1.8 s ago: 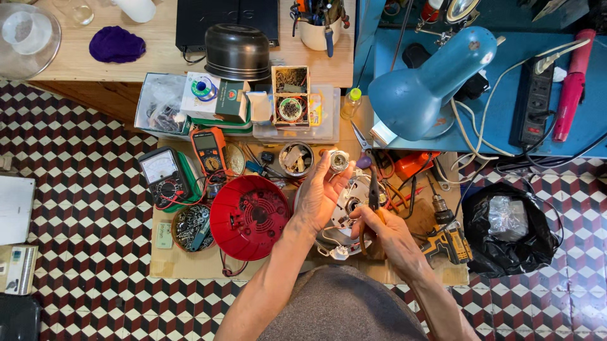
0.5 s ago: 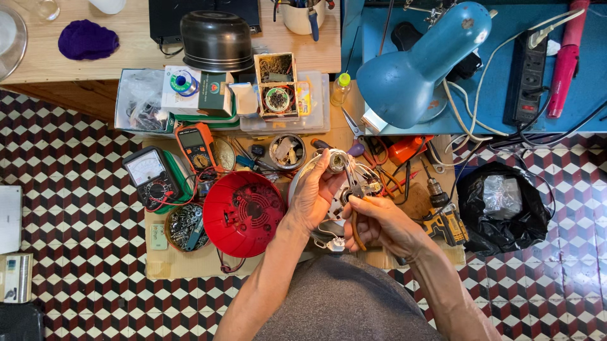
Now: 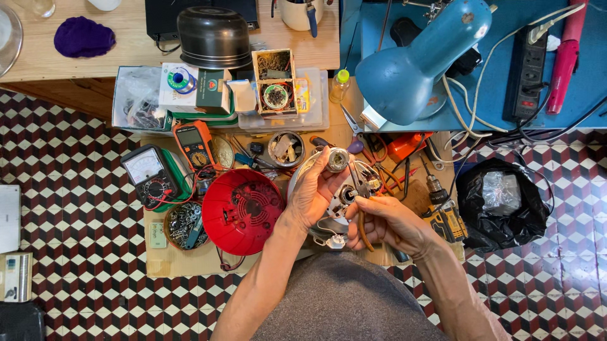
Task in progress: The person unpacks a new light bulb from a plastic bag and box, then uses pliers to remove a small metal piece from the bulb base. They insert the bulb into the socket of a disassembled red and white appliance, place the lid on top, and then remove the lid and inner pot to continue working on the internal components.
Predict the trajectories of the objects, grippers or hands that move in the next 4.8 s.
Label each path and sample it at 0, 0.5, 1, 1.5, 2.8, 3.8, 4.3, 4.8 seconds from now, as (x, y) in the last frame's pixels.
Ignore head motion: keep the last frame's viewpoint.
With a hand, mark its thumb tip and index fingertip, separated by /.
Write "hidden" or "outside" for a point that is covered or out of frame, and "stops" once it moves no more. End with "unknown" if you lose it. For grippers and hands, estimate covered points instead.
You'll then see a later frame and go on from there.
right hand: (364, 198)/(352, 216) (359, 199)/(350, 217) (368, 199)/(354, 219) (362, 192)/(348, 208) (352, 205)/(345, 223) (353, 198)/(342, 213) stops

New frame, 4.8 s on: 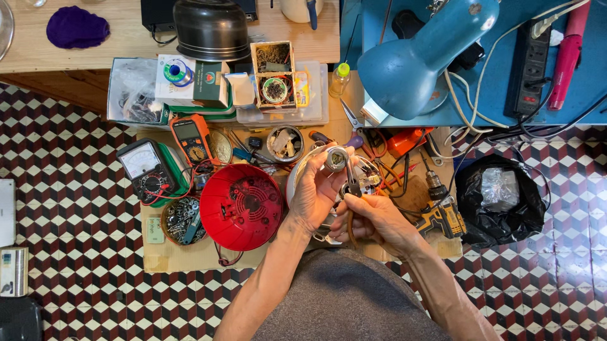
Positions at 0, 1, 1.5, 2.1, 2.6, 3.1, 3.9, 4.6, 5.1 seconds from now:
orange-handled needle-nose pliers: (355, 201) (357, 196) (367, 195) (380, 195) (360, 201) (359, 198) (360, 194) stops
left hand: (321, 154)/(335, 147) (321, 154)/(332, 146) (331, 148)/(353, 148) (326, 148)/(347, 144) stops
right hand: (352, 195)/(341, 213) (351, 190)/(349, 210) (360, 190)/(355, 210) (371, 196)/(357, 199) (357, 197)/(341, 206) (356, 196)/(340, 203) (357, 190)/(351, 206) (359, 184)/(353, 204) (358, 185)/(347, 201)

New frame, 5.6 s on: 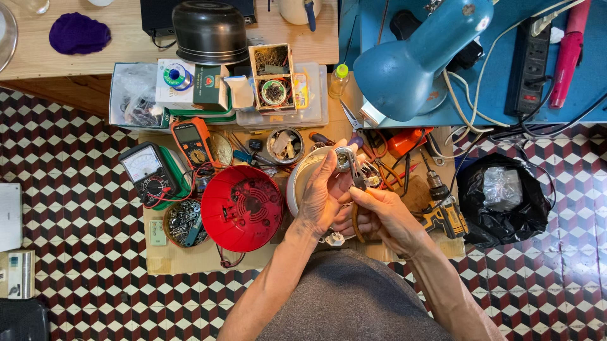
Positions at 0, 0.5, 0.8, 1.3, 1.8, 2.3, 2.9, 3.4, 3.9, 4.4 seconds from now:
small round metal part with spring: (343, 159) (341, 159) (344, 159) (338, 148) (339, 149) (338, 151) (341, 153) (346, 155) (345, 152) (386, 180)
orange-handled needle-nose pliers: (360, 195) (362, 192) (367, 190) (371, 187) (353, 193) (354, 193) (354, 190) (360, 189) (418, 208) hidden
left hand: (329, 154)/(344, 142) (326, 154)/(343, 142) (329, 151)/(347, 143) (329, 139)/(340, 144) (327, 145)/(336, 142) (327, 146)/(334, 144) (329, 152)/(333, 144) (333, 155)/(340, 145) (329, 150)/(339, 145) (380, 173)/(384, 162)
right hand: (357, 190)/(343, 203) (358, 184)/(353, 203) (362, 184)/(361, 203) (366, 185)/(352, 198) (351, 188)/(337, 201) (353, 185)/(342, 202) (352, 182)/(339, 199) (356, 180)/(350, 200) (409, 210)/(396, 218) (381, 208)/(408, 170)

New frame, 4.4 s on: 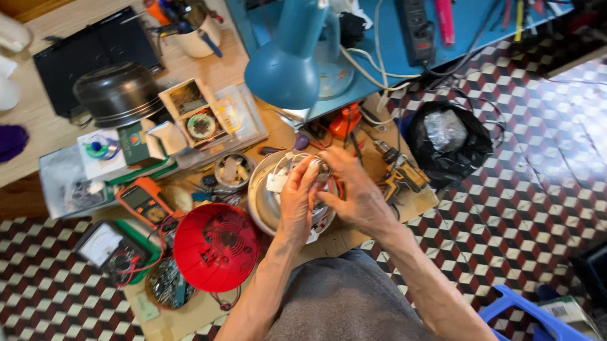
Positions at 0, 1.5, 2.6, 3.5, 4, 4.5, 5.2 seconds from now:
small round metal part with spring: (319, 170) (311, 168) (271, 179) (261, 175) (258, 177) stops
left hand: (311, 166)/(314, 154) (305, 168)/(306, 153) (269, 197)/(262, 176) (242, 186)/(251, 176) (246, 186)/(253, 180) (248, 185)/(254, 180) (241, 184)/(248, 179)
right hand: (322, 197)/(329, 154) (402, 149)/(390, 146) (284, 184)/(276, 166) (264, 195)/(265, 157) (264, 187)/(262, 175) stops

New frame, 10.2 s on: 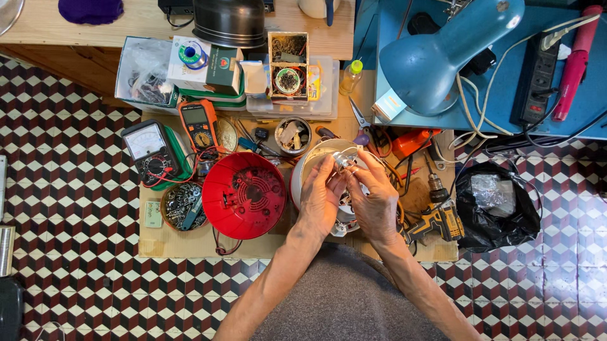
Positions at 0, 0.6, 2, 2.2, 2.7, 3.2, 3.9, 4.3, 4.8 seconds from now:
small round metal part with spring: (344, 161) (340, 161) (286, 182) (288, 183) (287, 181) (290, 181) (301, 187) (295, 195) (295, 202)
white rice cooker body with exposed wiring: (337, 187) (337, 187) (337, 187) (337, 187) (337, 187) (337, 187) (337, 187) (337, 187) (348, 176)
left hand: (327, 160)/(330, 158) (322, 159)/(326, 157) (271, 177)/(276, 177) (269, 179)/(277, 172) (268, 178)/(288, 177) (272, 178)/(292, 178) (281, 181)/(293, 171) (281, 193)/(289, 186) (281, 199)/(298, 202)
right hand: (348, 174)/(349, 164) (348, 175)/(350, 169) (365, 213)/(363, 202) (327, 223)/(327, 214) (322, 213)/(321, 202) (317, 210)/(316, 199) (309, 208)/(320, 182) (316, 217)/(326, 191) (320, 211)/(329, 206)

